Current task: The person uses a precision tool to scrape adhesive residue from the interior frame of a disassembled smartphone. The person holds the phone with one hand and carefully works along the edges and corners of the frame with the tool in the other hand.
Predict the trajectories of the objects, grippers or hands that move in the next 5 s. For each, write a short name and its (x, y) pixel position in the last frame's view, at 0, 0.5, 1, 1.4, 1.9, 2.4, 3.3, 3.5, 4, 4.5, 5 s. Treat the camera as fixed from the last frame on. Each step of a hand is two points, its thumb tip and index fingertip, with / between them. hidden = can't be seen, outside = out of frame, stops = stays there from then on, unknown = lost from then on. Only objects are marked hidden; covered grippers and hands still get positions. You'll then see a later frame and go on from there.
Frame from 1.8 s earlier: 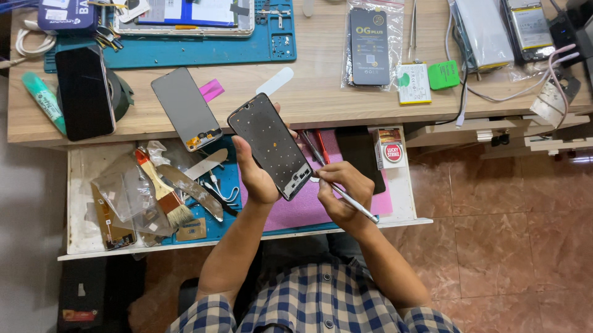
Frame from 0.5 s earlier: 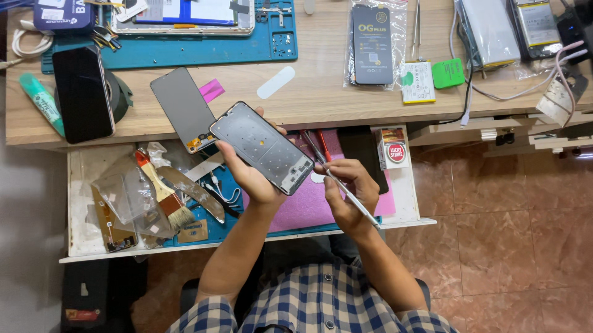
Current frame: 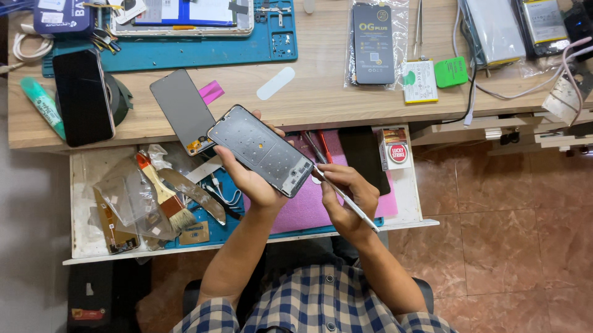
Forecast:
disassembled black smartphone frame: (260, 151) (259, 152) (260, 168) (263, 173) (260, 166) (258, 162) (262, 160) (265, 161) (272, 162) (276, 163) (291, 168)
silver precision knife: (348, 201) (347, 203) (347, 200) (348, 199) (348, 199) (349, 201) (357, 203) (354, 203) (351, 199) (350, 201) (344, 189)
left hand: (217, 153)/(258, 121) (217, 157)/(256, 120) (224, 198)/(244, 135) (229, 218)/(242, 139) (218, 196)/(244, 131) (212, 183)/(244, 129) (217, 174)/(257, 126) (220, 173)/(261, 126) (228, 172)/(273, 128) (231, 171)/(282, 126) (258, 173)/(293, 136)
right hand: (324, 185)/(325, 182) (323, 186)/(325, 185) (324, 182)/(326, 180) (326, 179)/(327, 179) (324, 180)/(324, 177) (324, 183)/(326, 181) (328, 185)/(328, 183) (324, 184)/(323, 182) (321, 181)/(322, 179) (323, 182)/(323, 183) (317, 169)/(317, 169)

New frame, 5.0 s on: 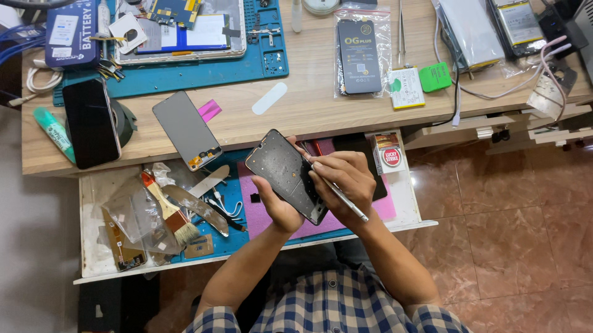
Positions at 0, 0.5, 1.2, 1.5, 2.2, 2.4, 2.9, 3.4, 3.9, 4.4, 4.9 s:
disassembled black smartphone frame: (288, 176) (300, 182) (314, 189) (320, 191) (306, 181) (296, 176) (265, 166) (269, 167) (297, 178) (312, 185) (317, 187)
silver precision knife: (338, 191) (341, 182) (353, 166) (366, 162) (355, 183) (352, 189) (351, 208) (349, 209) (349, 190) (351, 176) (368, 159)
left hand: (256, 182)/(288, 145) (274, 186)/(306, 151) (284, 183)/(325, 161) (288, 183)/(333, 175) (281, 173)/(316, 149) (269, 175)/(307, 145) (229, 168)/(268, 133) (230, 171)/(274, 136) (268, 173)/(307, 144) (289, 178)/(323, 153) (293, 166)/(335, 162)
right hand: (311, 175)/(311, 174) (310, 162)/(312, 162) (321, 158)/(323, 153) (332, 158)/(332, 154) (323, 162)/(325, 168) (319, 172)/(322, 174) (317, 189)/(318, 192) (317, 189)/(318, 191) (314, 169)/(319, 171) (320, 153)/(322, 154) (337, 155)/(338, 150)

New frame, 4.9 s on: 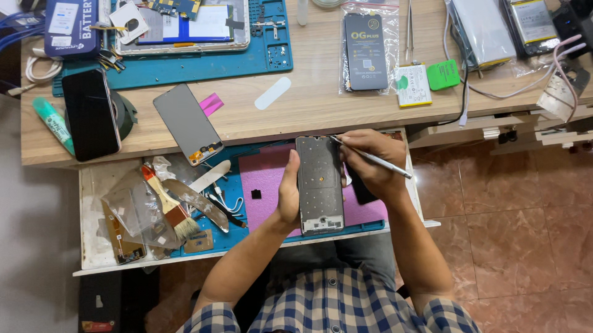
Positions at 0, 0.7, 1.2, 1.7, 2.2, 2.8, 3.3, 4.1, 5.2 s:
silver precision knife: (372, 158) (375, 156) (369, 158) (370, 159) (389, 164) (379, 164) (374, 161) (378, 143) (381, 145)
left hand: (296, 163)/(338, 160) (299, 155)/(343, 167) (307, 155)/(346, 167) (310, 159)/(348, 167) (305, 154)/(349, 168) (311, 159)/(349, 169) (311, 159)/(348, 167) (310, 153)/(352, 173) (311, 152)/(351, 173)
right hand: (341, 153)/(342, 148) (344, 154)/(344, 150) (339, 156)/(339, 149) (339, 156)/(339, 152) (354, 157)/(355, 156) (345, 158)/(347, 156) (340, 156)/(341, 152) (346, 140)/(344, 127) (348, 136)/(356, 130)

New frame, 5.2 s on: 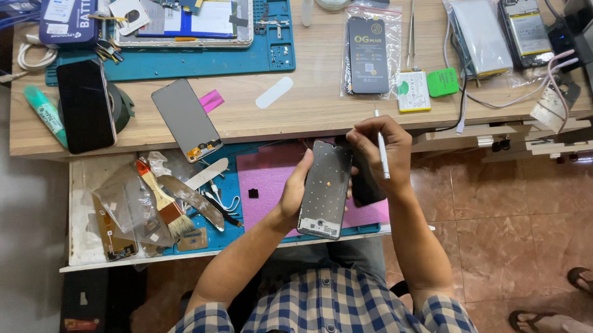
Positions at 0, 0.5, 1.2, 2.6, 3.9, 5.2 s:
disassembled black smartphone frame: (324, 190) (297, 176) (289, 160) (290, 160) (317, 190) (320, 194)
silver precision knife: (382, 148) (354, 101) (342, 113) (340, 112) (382, 162) (384, 159)
left hand: (312, 153)/(351, 175) (263, 155)/(316, 145) (292, 155)/(308, 129) (286, 147)/(305, 126) (294, 164)/(336, 144) (303, 166)/(342, 149)
right hand: (350, 138)/(358, 132) (319, 104)/(327, 92) (309, 113)/(315, 103) (311, 118)/(311, 103) (356, 154)/(356, 148) (356, 159)/(358, 153)

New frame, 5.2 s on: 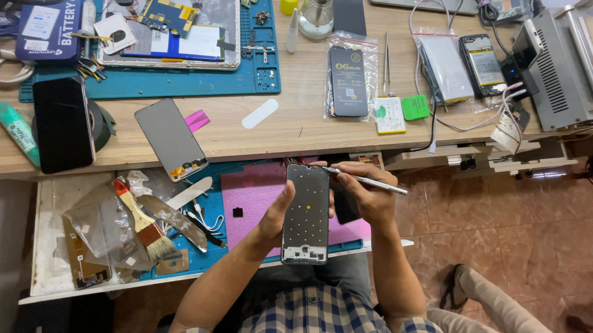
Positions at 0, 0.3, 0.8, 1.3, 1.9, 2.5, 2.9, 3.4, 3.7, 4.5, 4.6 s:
disassembled black smartphone frame: (306, 215) (307, 214) (308, 214) (306, 212) (300, 205) (303, 209) (300, 204) (297, 205) (298, 206) (301, 208) (302, 210)
left hand: (290, 187)/(326, 171) (290, 188)/(326, 172) (293, 191)/(329, 174) (287, 187)/(327, 173) (279, 189)/(323, 169) (284, 186)/(333, 189) (274, 170)/(326, 179) (280, 175)/(303, 159) (280, 169)/(304, 155) (287, 177)/(309, 163) (288, 177)/(310, 164)
right hand: (340, 180)/(342, 174) (343, 178)/(345, 176) (339, 180)/(341, 175) (341, 175)/(343, 167) (338, 178)/(341, 176) (332, 179)/(340, 157) (344, 170)/(346, 157) (339, 171)/(338, 163) (338, 179)/(336, 173) stops

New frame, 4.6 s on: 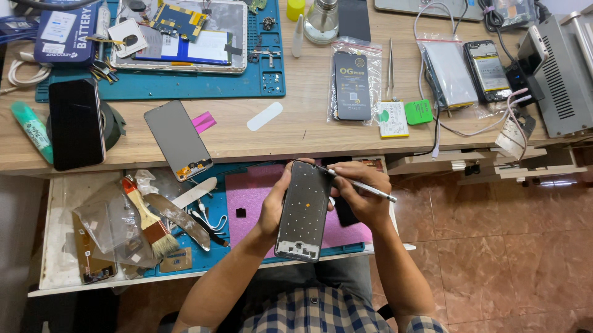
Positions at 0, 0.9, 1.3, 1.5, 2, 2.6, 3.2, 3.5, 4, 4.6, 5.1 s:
disassembled black smartphone frame: (304, 211) (303, 213) (305, 214) (304, 214) (305, 215) (305, 215) (303, 213) (302, 213) (303, 214) (290, 202) (293, 202)
silver precision knife: (359, 184) (356, 185) (355, 187) (356, 187) (359, 184) (358, 188) (352, 185) (354, 186) (351, 183) (335, 165) (340, 170)
left hand: (290, 179)/(312, 166) (294, 179)/(318, 169) (295, 182)/(319, 172) (295, 182)/(320, 172) (296, 182)/(321, 172) (295, 184)/(319, 173) (295, 183)/(320, 173) (293, 181)/(317, 171) (293, 183)/(318, 173) (278, 171)/(301, 159) (281, 168)/(303, 157)
right hand: (336, 183)/(337, 177) (332, 184)/(333, 177) (330, 185)/(331, 177) (330, 184)/(331, 177) (334, 182)/(334, 176) (330, 182)/(334, 177) (326, 182)/(328, 175) (327, 182)/(329, 176) (325, 181)/(327, 175) (310, 168)/(312, 161) (315, 171)/(317, 165)

